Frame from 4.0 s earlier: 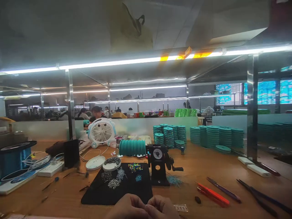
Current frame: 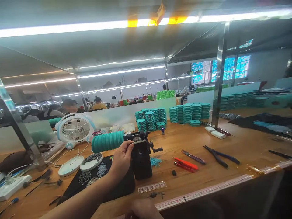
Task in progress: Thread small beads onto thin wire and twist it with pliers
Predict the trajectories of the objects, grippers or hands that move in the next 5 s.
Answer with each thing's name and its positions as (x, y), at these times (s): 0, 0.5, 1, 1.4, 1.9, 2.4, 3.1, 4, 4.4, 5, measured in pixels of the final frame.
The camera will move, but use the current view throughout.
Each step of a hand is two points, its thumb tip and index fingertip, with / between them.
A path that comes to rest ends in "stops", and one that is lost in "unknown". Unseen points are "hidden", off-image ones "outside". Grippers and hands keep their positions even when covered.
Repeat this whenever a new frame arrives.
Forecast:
left hand: (133, 143)/(135, 145) (134, 142)/(135, 145) (134, 141)/(135, 142) (138, 200)/(138, 198) (130, 178)/(131, 183) (134, 177)/(133, 183) (134, 175)/(133, 181) (133, 174)/(133, 181) (133, 175)/(131, 183) (133, 176)/(132, 183)
right hand: outside outside outside (137, 189)/(139, 197) (149, 173)/(152, 168) (142, 173)/(147, 166) (143, 172)/(148, 165) (144, 172)/(150, 166) (146, 155)/(138, 143) (147, 164)/(141, 156)

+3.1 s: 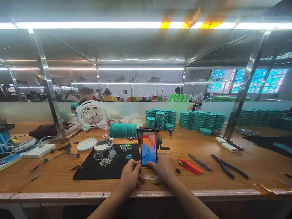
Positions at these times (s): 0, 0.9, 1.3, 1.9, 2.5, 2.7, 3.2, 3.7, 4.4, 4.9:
right hand: (149, 162)/(154, 157) (150, 162)/(156, 158) (155, 147)/(149, 136) (154, 156)/(150, 148) (159, 154)/(156, 156) (158, 155)/(156, 158) (157, 156)/(155, 157) (154, 158)/(156, 157) (151, 160)/(157, 158) (151, 161)/(156, 158)

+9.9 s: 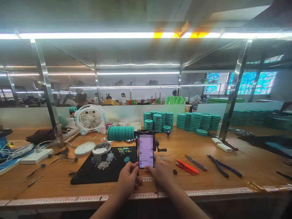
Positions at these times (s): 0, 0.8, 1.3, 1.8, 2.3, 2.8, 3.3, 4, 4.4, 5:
left hand: (139, 165)/(136, 171) (140, 165)/(137, 171) (140, 165)/(136, 171) (140, 164)/(136, 171) (139, 164)/(136, 170) (133, 158)/(135, 162) (133, 151)/(138, 153) (136, 159)/(138, 162) (136, 162)/(137, 166) (137, 163)/(140, 166)
right hand: (148, 166)/(153, 162) (148, 167)/(153, 162) (149, 167)/(153, 161) (149, 168)/(153, 161) (149, 167)/(153, 161) (149, 168)/(153, 160) (149, 168)/(152, 159) (149, 168)/(152, 161) (149, 163)/(153, 161) (151, 158)/(154, 159)

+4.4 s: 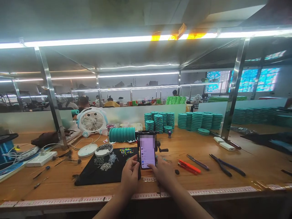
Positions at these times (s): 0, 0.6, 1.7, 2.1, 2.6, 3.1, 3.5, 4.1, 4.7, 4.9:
right hand: (151, 164)/(155, 161) (153, 158)/(156, 159) stops

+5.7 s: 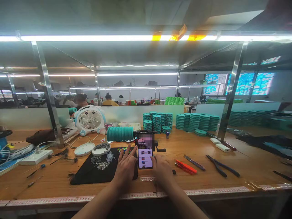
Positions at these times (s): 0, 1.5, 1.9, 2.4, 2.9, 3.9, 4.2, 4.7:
left hand: (133, 160)/(137, 163) (133, 159)/(136, 163) (135, 153)/(138, 157) (135, 152)/(139, 155) (133, 151)/(136, 154) (135, 151)/(137, 154) (133, 153)/(137, 157) (133, 160)/(136, 163)

